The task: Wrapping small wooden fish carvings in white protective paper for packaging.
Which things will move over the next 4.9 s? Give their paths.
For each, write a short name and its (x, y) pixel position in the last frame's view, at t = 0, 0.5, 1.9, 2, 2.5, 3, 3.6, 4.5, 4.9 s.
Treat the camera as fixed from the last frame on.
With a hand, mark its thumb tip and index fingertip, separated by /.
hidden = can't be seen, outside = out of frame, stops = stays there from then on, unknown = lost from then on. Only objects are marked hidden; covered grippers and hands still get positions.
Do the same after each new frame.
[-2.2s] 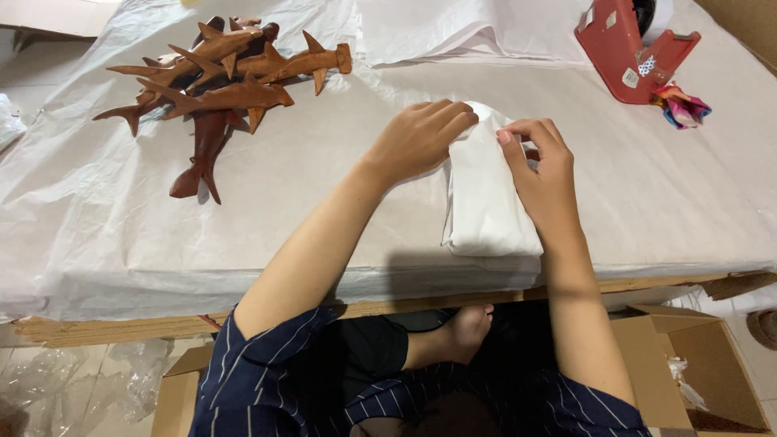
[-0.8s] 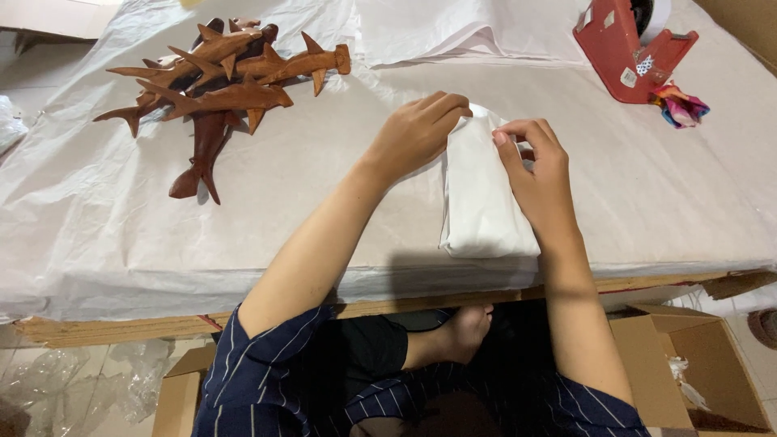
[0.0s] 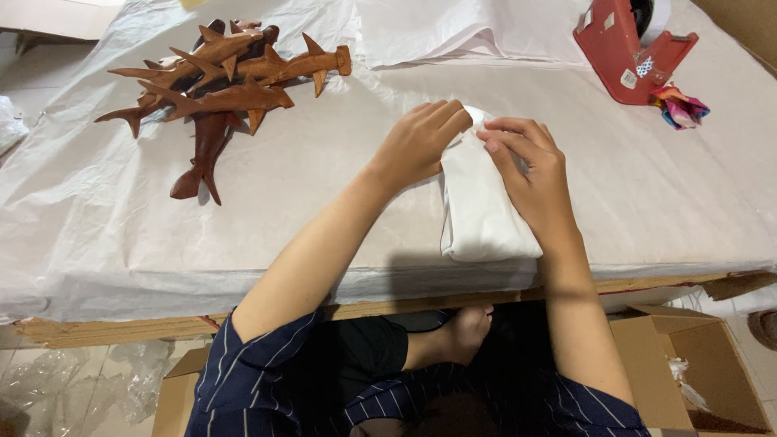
left hand: (444, 130)/(468, 130) (439, 138)/(464, 131) (473, 131)/(471, 146) (475, 132)/(473, 148) (479, 145)/(478, 140) (482, 149)/(480, 137) (480, 130)/(493, 123) (495, 156)/(512, 154) (499, 159)/(516, 156)
right hand: (487, 140)/(477, 134) (481, 140)/(471, 148) (515, 124)/(529, 119) (520, 125)/(529, 119) (514, 131)/(511, 137) (518, 150)/(485, 136) (521, 159)/(487, 139) (675, 32)/(681, 30) (681, 24)/(693, 49)

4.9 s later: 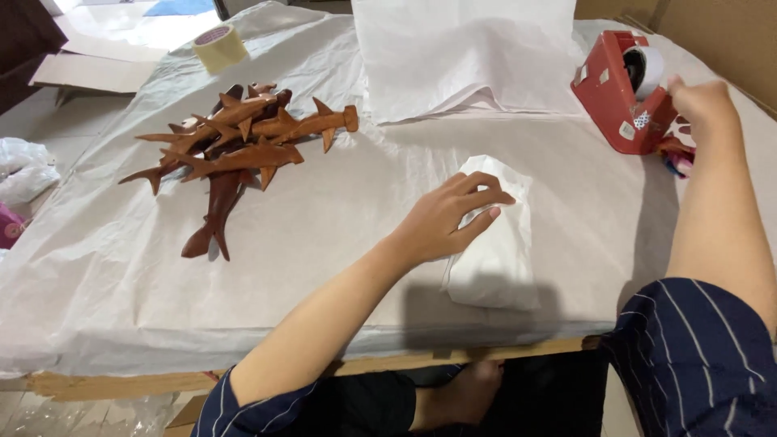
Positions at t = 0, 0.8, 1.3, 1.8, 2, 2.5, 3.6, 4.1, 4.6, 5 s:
left hand: (495, 212)/(513, 209) (492, 217)/(509, 212) (496, 216)/(512, 209) (495, 212)/(511, 205) (493, 210)/(510, 204) (492, 209)/(509, 203) (493, 201)/(511, 194) (488, 191)/(506, 185) (489, 189)/(505, 188) (501, 197)/(505, 189)
right hand: (671, 78)/(686, 99) (680, 75)/(681, 77) (681, 86)/(682, 92) (707, 90)/(668, 119) (733, 89)/(679, 127) (680, 82)/(660, 109) (659, 105)/(642, 109) (535, 110)/(529, 92) (511, 182)/(513, 117) (519, 190)/(530, 132)

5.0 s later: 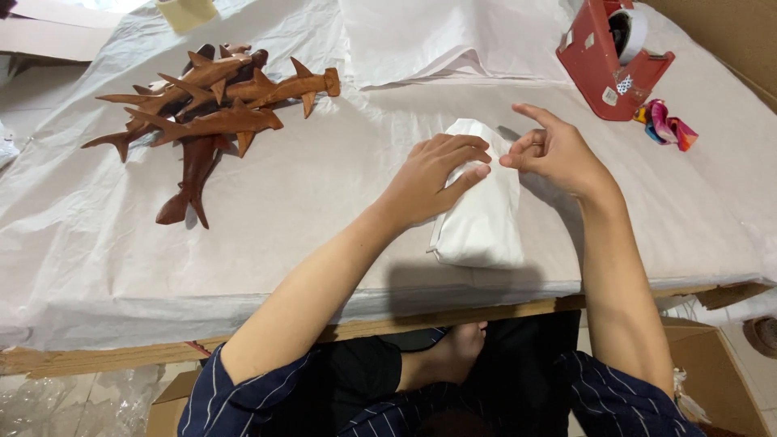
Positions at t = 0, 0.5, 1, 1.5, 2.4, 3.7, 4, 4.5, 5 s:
left hand: (487, 172)/(491, 164) (491, 180)/(491, 167) (487, 179)/(487, 153) (480, 165)/(483, 157) (467, 147)/(458, 133) (469, 151)/(469, 137) (473, 153)/(479, 143) (470, 153)/(473, 147) (465, 156)/(472, 147)
right hand: (504, 165)/(515, 106) (517, 105)/(520, 97) (519, 84)/(522, 87) (498, 132)/(504, 99) (494, 139)/(510, 126) (482, 144)/(502, 131) (481, 150)/(498, 138) (490, 140)/(496, 138) (495, 140)/(497, 137)

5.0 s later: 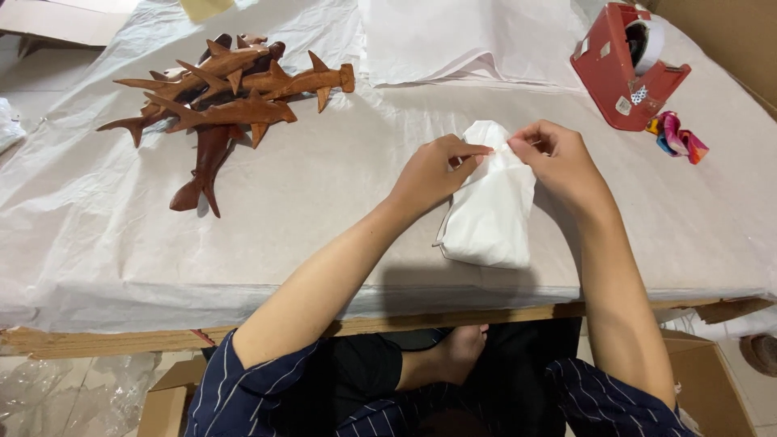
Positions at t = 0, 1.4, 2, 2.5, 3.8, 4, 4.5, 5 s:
white paper-wrapped package: (488, 198) (490, 199) (496, 197) (496, 197) (496, 199) (498, 198) (539, 189) (294, 184)
left hand: (482, 158)/(489, 150) (470, 168)/(479, 133) (452, 153)/(452, 163) (444, 152)/(454, 152) (474, 190)/(474, 111) (489, 198)/(478, 114) (459, 173)/(434, 116) (206, 208)/(182, 170)
right hand: (512, 144)/(513, 141) (537, 140)/(507, 136) (571, 123)/(564, 122) (450, 297)/(469, 227) (497, 281)/(506, 231) (489, 299)/(494, 234) (593, 262)/(583, 224) (387, 216)/(361, 186)

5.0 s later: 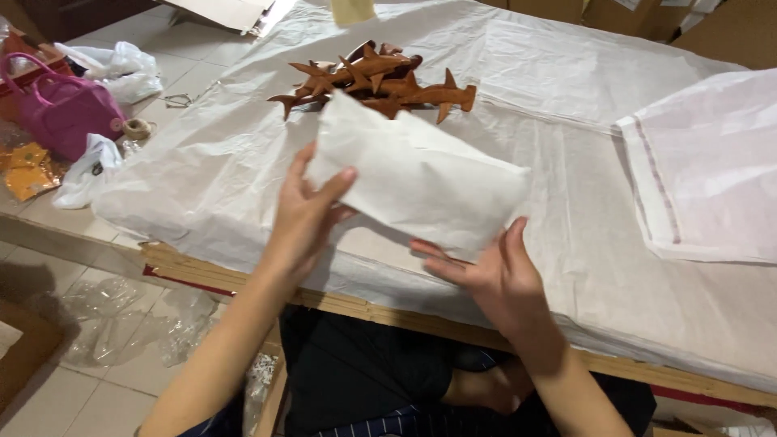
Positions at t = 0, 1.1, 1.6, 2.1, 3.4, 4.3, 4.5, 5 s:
white paper-wrapped package: (420, 176) (404, 6) (487, 12) (502, 8) (238, 179) (255, 170) (254, 170) (246, 167)
pile of wooden shark carvings: (374, 83) (374, 83) (386, 111) (409, 122) (414, 101) stops
left hand: (354, 177)/(330, 143) (258, 6)/(284, 26) (383, 107)/(375, 103) (366, 62)/(351, 78) (180, 138)/(168, 134) (275, 171)/(264, 129) (255, 165)/(239, 120) (180, 154)/(174, 133)
right hand: (502, 224)/(474, 192) (455, 9)/(443, 20) (532, 23)/(523, 30) (539, 19)/(528, 26) (281, 186)/(273, 145) (319, 189)/(300, 141) (400, 141)/(393, 112) (306, 206)/(325, 193)

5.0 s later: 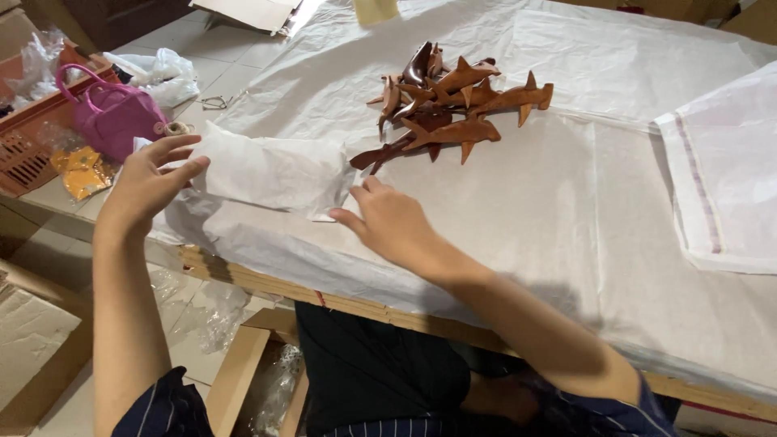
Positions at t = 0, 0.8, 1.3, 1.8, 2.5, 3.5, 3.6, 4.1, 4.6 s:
white paper-wrapped package: (272, 172) (268, 169) (289, 175) stops
white wrapping paper sheet: (728, 176) (728, 176) (728, 176) outside outside (637, 43) (639, 40) (676, 25) (699, 27)
left hand: (207, 161)/(202, 140) (211, 164)/(198, 131) (249, 169)/(259, 141) (684, 292)/(716, 265) (640, 55)/outside (529, 79)/(535, 76) (533, 78)/(537, 67) (562, 11)/(564, 16) (558, 8)/(578, 6)
right hand: (331, 213)/(351, 198) (361, 199)/(341, 200) (772, 122)/outside outside outside (692, 170)/(703, 164) (691, 171)/(701, 165) (690, 158)/(713, 145) outside

